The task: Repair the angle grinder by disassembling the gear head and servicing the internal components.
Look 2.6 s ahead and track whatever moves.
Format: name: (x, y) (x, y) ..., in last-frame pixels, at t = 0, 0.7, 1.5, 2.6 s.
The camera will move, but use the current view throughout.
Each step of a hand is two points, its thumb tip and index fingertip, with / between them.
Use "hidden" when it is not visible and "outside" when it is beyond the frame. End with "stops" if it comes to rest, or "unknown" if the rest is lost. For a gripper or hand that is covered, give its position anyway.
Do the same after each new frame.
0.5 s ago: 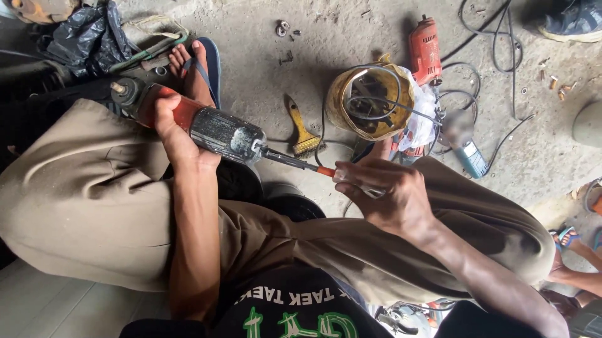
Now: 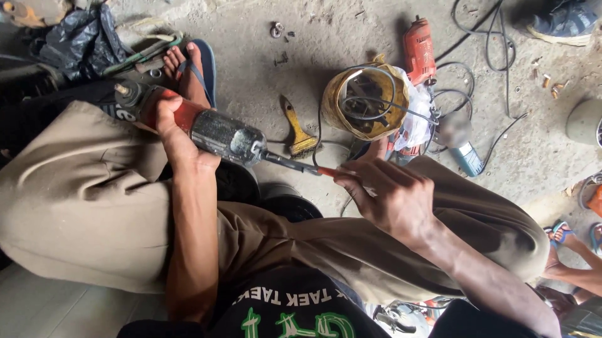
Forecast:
red and black angle grinder: (194, 120) (192, 123) (235, 125) (260, 103)
orange-handled screwdriver: (326, 172) (328, 172) (305, 160) (310, 73)
left hand: (181, 96)/(177, 96) (183, 97)/(176, 97) (225, 100)/(217, 101) (272, 98)/(254, 97)
right hand: (337, 180)/(344, 172) (347, 178)/(340, 169) (307, 169)/(318, 166) (296, 86)/(301, 95)

